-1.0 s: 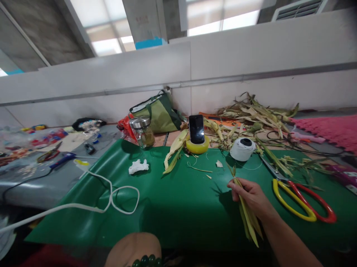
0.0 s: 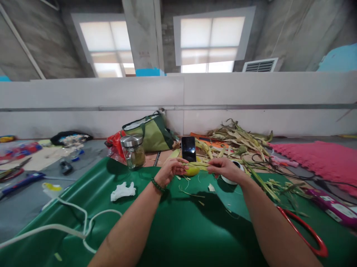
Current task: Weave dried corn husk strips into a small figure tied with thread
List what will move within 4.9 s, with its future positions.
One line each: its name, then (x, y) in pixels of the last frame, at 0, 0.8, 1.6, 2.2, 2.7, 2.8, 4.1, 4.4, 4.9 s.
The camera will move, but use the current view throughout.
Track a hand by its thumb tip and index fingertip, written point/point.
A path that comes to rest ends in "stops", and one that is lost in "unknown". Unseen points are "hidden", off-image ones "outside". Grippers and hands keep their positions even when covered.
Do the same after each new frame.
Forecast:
bundle of corn husk strips: (196, 165) (198, 168) (195, 168) (192, 165) (193, 168) (197, 170) (198, 175) (190, 168) (190, 170)
left hand: (186, 163)/(187, 162) (205, 179)/(201, 181) (201, 173)/(198, 175) (196, 168)/(194, 170) (198, 171)/(195, 171) (203, 176)/(198, 178) (206, 177)/(205, 182) (196, 165)/(197, 167) (197, 166)/(194, 171)
right hand: (206, 169)/(207, 171) (200, 161)/(201, 169) (199, 168)/(196, 167) (204, 166)/(205, 169) (198, 175)/(195, 172) (195, 172)/(195, 168) (201, 167)/(206, 176) (194, 178)/(200, 186) (191, 178)/(197, 179)

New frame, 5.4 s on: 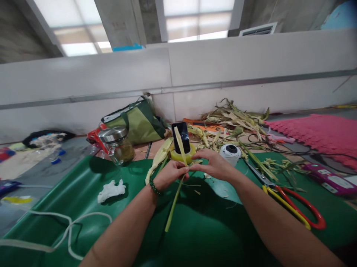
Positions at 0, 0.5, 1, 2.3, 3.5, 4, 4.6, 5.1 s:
bundle of corn husk strips: (186, 167) (192, 159) (187, 161) (182, 159) (188, 161) (186, 160) (188, 161) (188, 163)
left hand: (196, 171)/(189, 178) (199, 163)/(198, 166) (193, 157)/(191, 166) (191, 158)/(190, 160) (193, 165)/(195, 164) (189, 161)/(188, 165) (195, 167)/(192, 173) (193, 162)/(189, 176)
right hand: (190, 166)/(191, 166) (193, 152)/(198, 160) (191, 156)/(195, 162) (190, 162)/(192, 162) (186, 162)/(186, 165) (187, 160)/(192, 162) (191, 159)/(195, 166) (196, 152)/(197, 159)

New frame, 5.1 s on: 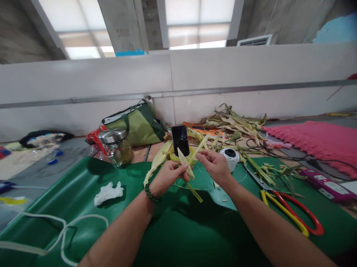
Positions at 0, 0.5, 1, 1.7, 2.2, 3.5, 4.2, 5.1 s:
bundle of corn husk strips: (187, 166) (185, 171) (185, 170) (189, 168) (190, 166) (184, 164) (197, 178) (190, 165)
left hand: (193, 165)/(189, 179) (196, 171)/(189, 179) (187, 181)/(188, 184) (189, 179)/(194, 182) (192, 177)/(194, 174) (185, 168)/(186, 168) (196, 182)/(195, 190) (199, 173)/(197, 175)
right hand: (195, 155)/(197, 163) (188, 171)/(187, 177) (186, 173)/(191, 176) (188, 172)/(196, 175) (190, 167)/(192, 171) (189, 166)/(190, 172) (192, 160)/(193, 165) (192, 164)/(197, 169)

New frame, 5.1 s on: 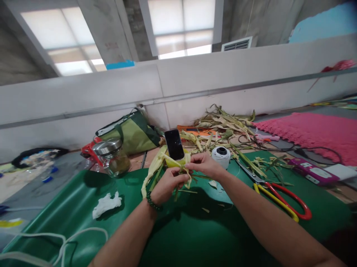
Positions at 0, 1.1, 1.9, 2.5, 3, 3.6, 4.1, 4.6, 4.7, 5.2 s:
bundle of corn husk strips: (184, 167) (176, 162) (175, 162) (185, 169) (178, 169) (178, 169) (180, 181) (182, 173) stops
left hand: (192, 174)/(191, 176) (180, 161)/(176, 164) (178, 162)/(176, 160) (188, 168)/(187, 170) (184, 166)/(180, 169) (185, 170)/(181, 171) (189, 183)/(188, 188) (194, 176)/(189, 182) (192, 173)/(189, 177) (188, 167)/(182, 173)
right hand: (184, 166)/(191, 170) (193, 154)/(196, 158) (182, 169)/(189, 175) (185, 157)/(189, 165) (187, 174)/(193, 178) (187, 170)/(190, 173) (179, 183)/(180, 183) (181, 171)/(181, 174) (183, 168)/(183, 170) (188, 171)/(192, 174)

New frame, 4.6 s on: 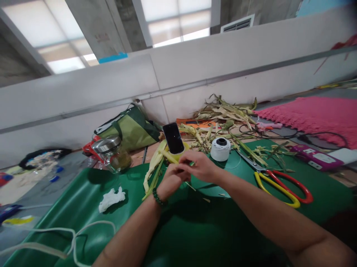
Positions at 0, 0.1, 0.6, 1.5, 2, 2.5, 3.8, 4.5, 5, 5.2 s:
bundle of corn husk strips: (181, 166) (183, 165) (182, 164) (183, 165) (183, 155) (181, 158) (184, 163) stops
left hand: (193, 169)/(188, 175) (191, 166)/(188, 170) (187, 160)/(182, 166) (179, 157)/(182, 169) (181, 157)/(181, 166) (178, 159)/(175, 149) (189, 170)/(184, 165) (191, 168)/(186, 164) (188, 164)/(184, 161) (190, 168)/(187, 161)
right hand: (180, 165)/(180, 168) (182, 161)/(182, 163) (187, 164)/(191, 167) (187, 169)/(187, 170) (185, 154)/(185, 154) (182, 160)/(183, 158) (181, 159)/(188, 168) (180, 160)/(184, 165) (181, 156)/(186, 164) (182, 155)/(187, 165)

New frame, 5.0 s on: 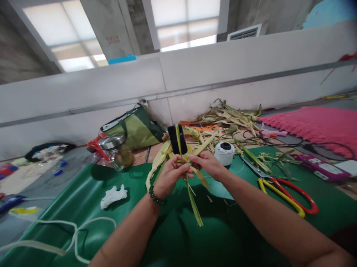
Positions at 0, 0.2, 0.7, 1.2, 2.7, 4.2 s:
left hand: (193, 165)/(188, 162) (194, 169)/(191, 162) (194, 169)/(188, 172) (195, 167)/(189, 174) (192, 167)/(183, 170) (184, 156)/(185, 161)
right hand: (186, 156)/(190, 166) (186, 156)/(191, 167) (186, 158)/(193, 167) (187, 153)/(194, 168) (185, 171)/(192, 180) (191, 148)/(194, 156)

